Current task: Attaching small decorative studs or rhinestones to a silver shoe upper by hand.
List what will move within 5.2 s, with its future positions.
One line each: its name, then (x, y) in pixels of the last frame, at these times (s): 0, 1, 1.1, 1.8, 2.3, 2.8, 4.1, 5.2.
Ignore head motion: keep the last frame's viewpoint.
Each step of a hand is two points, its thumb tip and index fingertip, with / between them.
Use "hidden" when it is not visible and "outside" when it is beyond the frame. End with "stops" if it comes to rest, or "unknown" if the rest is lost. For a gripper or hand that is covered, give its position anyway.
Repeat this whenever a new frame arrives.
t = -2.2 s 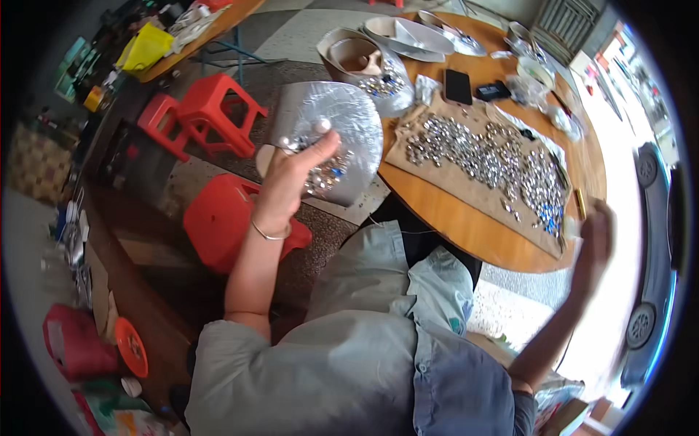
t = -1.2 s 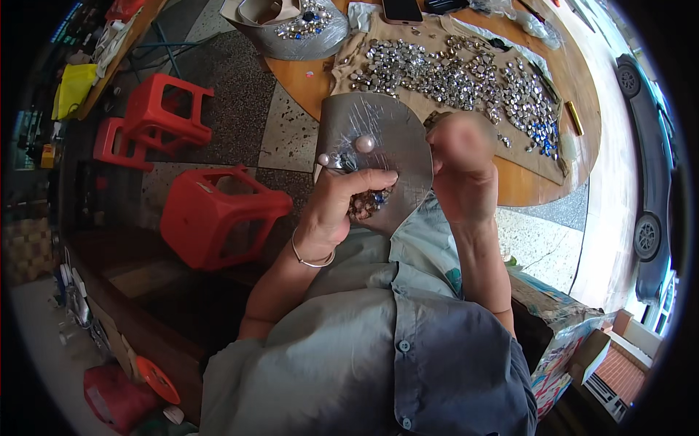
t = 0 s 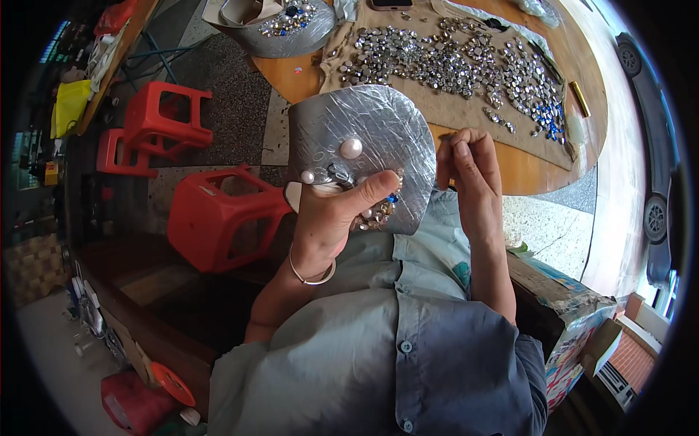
silver shoe upper with pearls and rhinestones: (360, 160) (395, 163) (396, 165) (424, 163) (436, 156) (443, 159) (471, 87) (460, 89)
sewing needle with thread: (446, 138) (435, 176) (436, 178) (459, 168) (481, 166) (482, 171) (490, 73) (474, 77)
left hand: (394, 170)/(377, 137) (428, 186)/(414, 147) (429, 189)/(416, 150) (444, 175)/(436, 148) (454, 166)/(450, 142) (470, 177)/(454, 142) (487, 81)/(483, 73) (474, 70)/(470, 74)
right hand: (464, 140)/(455, 139) (443, 170)/(430, 169) (449, 171)/(436, 172) (466, 161)/(454, 162) (497, 176)/(496, 165) (493, 180)/(497, 169) (500, 78)/(500, 77) (484, 87)/(482, 81)

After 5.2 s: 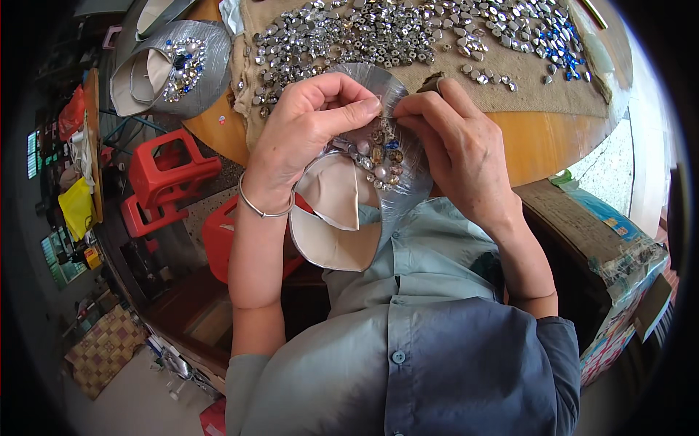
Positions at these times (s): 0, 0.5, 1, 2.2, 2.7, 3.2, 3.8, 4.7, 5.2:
sewing needle with thread: (387, 113) (389, 120) (441, 115) (423, 119) (421, 120) (411, 118) (417, 116) (427, 112) (428, 113)
left hand: (377, 104)/(378, 107) (371, 104)/(374, 99) (399, 135)/(410, 100) (405, 115)/(408, 108) (405, 116)/(409, 111) (403, 123)/(390, 117) (407, 120)/(402, 115) (421, 120)/(414, 112) (409, 113)/(405, 109)
right hand: (419, 121)/(410, 111) (420, 122)/(414, 117) (466, 128)/(463, 116) (442, 136)/(441, 125) (440, 138)/(437, 127) (430, 140)/(430, 120) (433, 136)/(431, 116) (449, 137)/(445, 118) (449, 133)/(446, 117)

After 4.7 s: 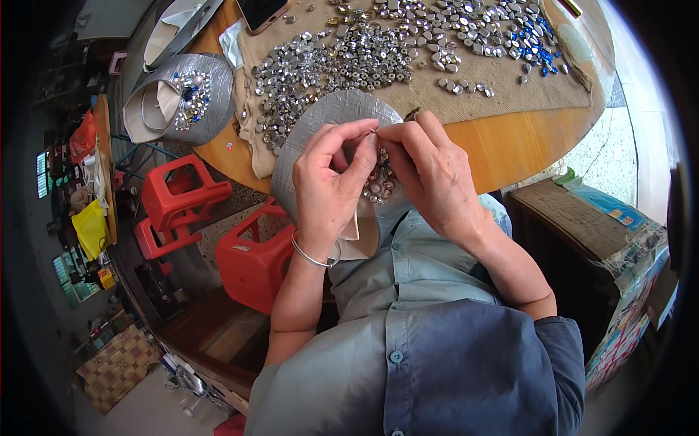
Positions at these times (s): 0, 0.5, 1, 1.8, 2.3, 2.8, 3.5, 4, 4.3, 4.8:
silver shoe upper with pearls and rhinestones: (349, 171) (349, 171) (349, 171) (349, 171) (349, 171) (345, 184) (349, 213) (359, 216) (375, 217) (377, 221)
sewing needle with thread: (375, 132) (374, 133) (395, 147) (624, 220) hidden hidden hidden outside outside outside
left hand: (372, 139)/(367, 133) (360, 135)/(358, 132) (334, 135)/(346, 134) (238, 242)/(254, 234) (236, 307)/(231, 285) (293, 380)/(308, 346) outside outside/(245, 431) outside/(270, 418) outside/(276, 423)
right hand: (394, 149)/(386, 134) (392, 146)/(386, 134) (414, 159)/(413, 148) (651, 243)/(647, 218) unknown

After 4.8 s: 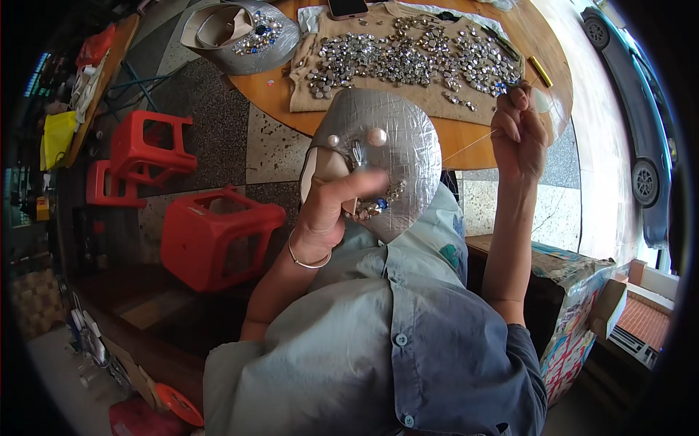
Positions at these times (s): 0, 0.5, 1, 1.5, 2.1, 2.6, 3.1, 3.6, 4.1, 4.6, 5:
silver shoe upper with pearls and rhinestones: (375, 162) (362, 158) (360, 158) (359, 153) (335, 147) (355, 153) (353, 153) (387, 178) (349, 149) stops
sewing needle with thread: (506, 87) (455, 127) (397, 148) (405, 155) (414, 165) (496, 102) (499, 122) (495, 92) (422, 123) (417, 120) (425, 119)
left hand: (380, 173)/(380, 134) (374, 166)/(362, 128) (375, 163)/(366, 128) (356, 144)/(360, 111) (351, 135)/(348, 100) (370, 134)/(368, 101) (377, 149)/(361, 106) (413, 182)/(405, 139) (389, 137)/(360, 95) (359, 112)/(346, 91) (384, 127)/(357, 96)
right hand: (532, 97)/(527, 85) (458, 129)/(460, 122) (407, 152)/(403, 145) (420, 142)/(411, 142) (436, 158)/(421, 154) (518, 114)/(514, 98) (507, 121)/(502, 118) (502, 102)/(506, 94) (430, 123)/(428, 123) (422, 125)/(419, 125) (428, 124)/(427, 123)

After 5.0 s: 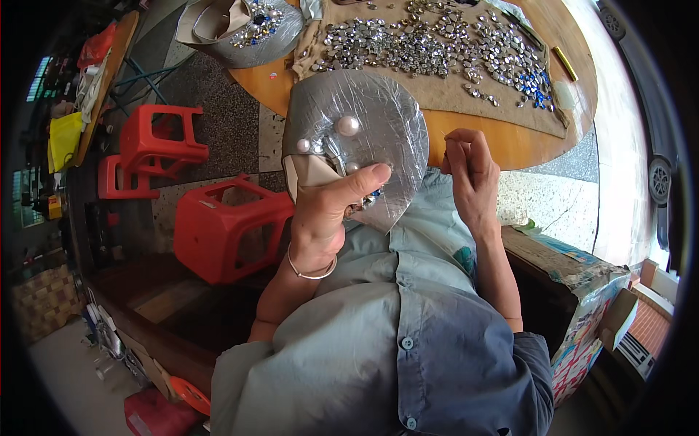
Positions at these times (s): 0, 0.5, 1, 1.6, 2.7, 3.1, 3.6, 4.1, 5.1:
silver shoe upper with pearls and rhinestones: (356, 150) (384, 145) (392, 142) (398, 143) (334, 126) (363, 135) (392, 178) (90, 245) (261, 53)
sewing needle with thread: (446, 137) hidden hidden hidden hidden (603, 162) (483, 161) (400, 66) (344, 24)
left hand: (391, 167)/(358, 118) (423, 176)/(394, 122) (430, 174)/(396, 116) (432, 176)/(405, 117) (379, 157)/(353, 95) (403, 177)/(377, 93) (403, 237)/(397, 117) (98, 250)/(89, 245) (283, 52)/(266, 42)
right hand: (449, 144)/(447, 141) (442, 174)/(426, 167) (443, 178)/(428, 168) (445, 180)/(427, 172) (574, 184)/(579, 154) (591, 173)/(597, 158) (524, 163)/(509, 144) unknown

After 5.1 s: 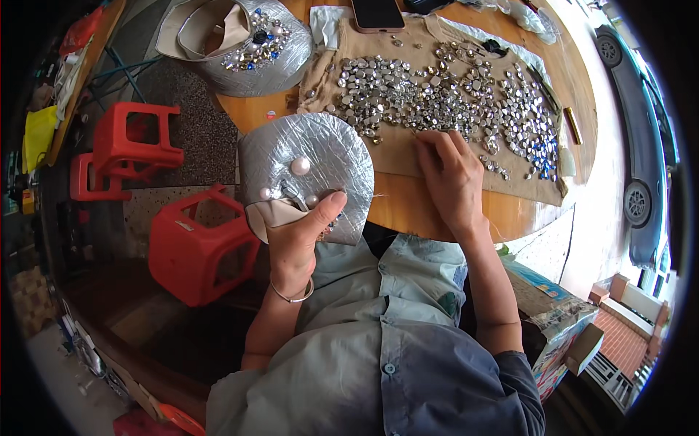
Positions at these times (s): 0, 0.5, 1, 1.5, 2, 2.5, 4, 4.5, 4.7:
silver shoe upper with pearls and rhinestones: (306, 182) (301, 173) (300, 182) (303, 179) (295, 204) (308, 350) (407, 340) (404, 317) (391, 317)
sewing needle with thread: (414, 133) (399, 130) (398, 135) (399, 130) (380, 143) (358, 343) (489, 260) (496, 260) (503, 284)
left hand: (343, 194)/(312, 158) (332, 183)/(297, 141) (333, 193)/(300, 151) (333, 190)/(309, 155) (331, 212)/(305, 172) (350, 368)/(313, 322) (436, 351)/(408, 310) (404, 327)/(394, 284) (397, 326)/(387, 284)
right hand: (424, 146)/(424, 138) (411, 141)/(409, 134) (409, 145)/(408, 140) (408, 140)/(409, 134) (404, 170)/(391, 148) (393, 349)/(371, 356) (497, 267)/(496, 261) (500, 267)/(497, 264) (515, 286)/(511, 284)

